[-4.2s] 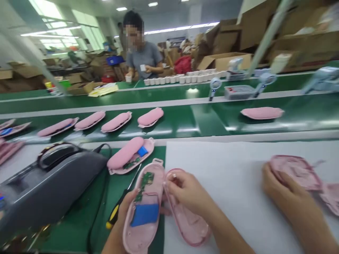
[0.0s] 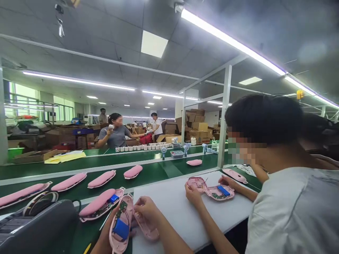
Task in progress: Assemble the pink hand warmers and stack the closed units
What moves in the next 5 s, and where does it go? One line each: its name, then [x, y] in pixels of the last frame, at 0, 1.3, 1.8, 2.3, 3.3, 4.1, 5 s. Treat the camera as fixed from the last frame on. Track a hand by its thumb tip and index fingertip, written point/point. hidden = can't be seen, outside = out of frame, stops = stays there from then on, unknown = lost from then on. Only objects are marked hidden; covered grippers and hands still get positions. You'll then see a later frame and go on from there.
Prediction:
pink hand warmer shell with circuit board and blue battery: [121, 223] hidden [124, 224] [127, 218] [125, 224] [126, 222] [122, 219]
pink hand warmer cover with wires: [146, 222] [146, 218] [146, 213] [145, 210] [143, 209] [143, 212] [143, 219]
right hand: [150, 194]/[150, 192] [132, 209]/[136, 208] [131, 205]/[134, 207] [134, 205]/[136, 205] [133, 196]/[135, 203] [135, 205]/[135, 207] [147, 210]/[148, 199]

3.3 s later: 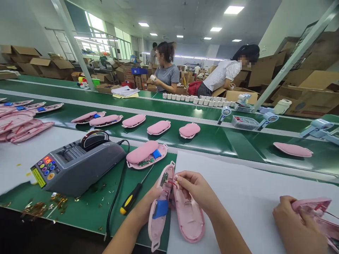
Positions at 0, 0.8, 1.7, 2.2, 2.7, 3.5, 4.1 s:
pink hand warmer shell with circuit board and blue battery: [162, 203] [163, 207] [157, 204] [154, 202] [148, 205] [163, 192] [167, 189]
pink hand warmer cover with wires: [188, 207] [188, 209] [185, 207] [178, 200] [161, 226] [180, 203] [176, 200]
left hand: [165, 186]/[171, 176] [165, 195]/[171, 172] unknown
right hand: [175, 178]/[176, 185] [176, 188]/[175, 191] [192, 200]/[194, 180] [176, 205]/[180, 184] [160, 245]/[159, 226] [182, 207]/[183, 186] [174, 209]/[179, 183]

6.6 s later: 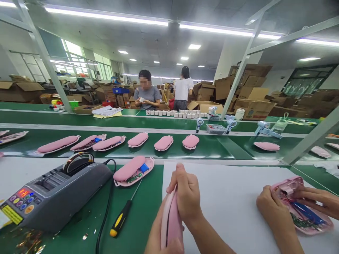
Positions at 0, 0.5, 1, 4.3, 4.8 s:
pink hand warmer shell with circuit board and blue battery: [167, 220] [159, 229] [169, 197] [156, 199] [152, 231]
pink hand warmer cover with wires: [175, 220] [167, 230] [170, 202] [164, 199] [181, 228]
left hand: [178, 229]/[176, 191] [164, 184]/[180, 216] [159, 203]/[163, 195] [155, 177]/[167, 175] [147, 183]/[164, 188]
right hand: [178, 170]/[176, 170] [172, 169]/[168, 194] [175, 199]/[176, 191] [160, 216]/[168, 191] [187, 236]/[179, 218]

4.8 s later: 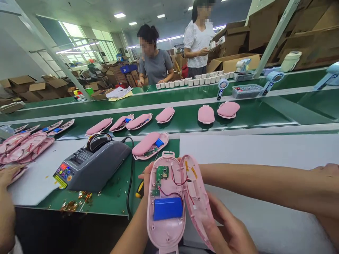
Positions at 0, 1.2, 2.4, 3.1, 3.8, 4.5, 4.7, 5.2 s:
pink hand warmer shell with circuit board and blue battery: [167, 202] [167, 199] [173, 197] [170, 195] [171, 194] [173, 192] stops
pink hand warmer cover with wires: [198, 202] [197, 195] [200, 195] [199, 193] [206, 188] stops
left hand: [157, 159]/[178, 163] [162, 164]/[181, 165] [174, 164]/[185, 169] [168, 161]/[182, 166] [171, 162]/[178, 162] [172, 160]/[189, 164] [172, 159]/[188, 162] [175, 160]/[187, 164]
right hand: [204, 212]/[195, 192] [208, 197]/[209, 181] [183, 178]/[183, 182] [198, 188]/[185, 193] [195, 184]/[188, 190] [185, 178]/[185, 189] [199, 184]/[186, 182] [197, 180]/[189, 185]

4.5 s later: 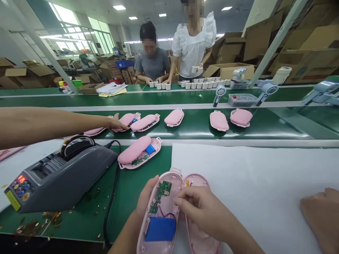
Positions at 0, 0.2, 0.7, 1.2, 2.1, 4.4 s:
pink hand warmer shell with circuit board and blue battery: [161, 217] [161, 217] [163, 218] [168, 216] [179, 216] [177, 231]
pink hand warmer cover with wires: [201, 217] [201, 217] [201, 216] [203, 217] [208, 215] [204, 227]
left hand: [163, 176]/[182, 180] [163, 174]/[181, 178] [166, 175]/[180, 181] [168, 174]/[186, 177] [179, 179]/[191, 183] [183, 181]/[190, 183]
right hand: [177, 200]/[176, 214] [193, 208]/[179, 205] [190, 202]/[182, 208] [189, 182]/[184, 176] [189, 197]/[193, 204] [189, 201]/[192, 204]

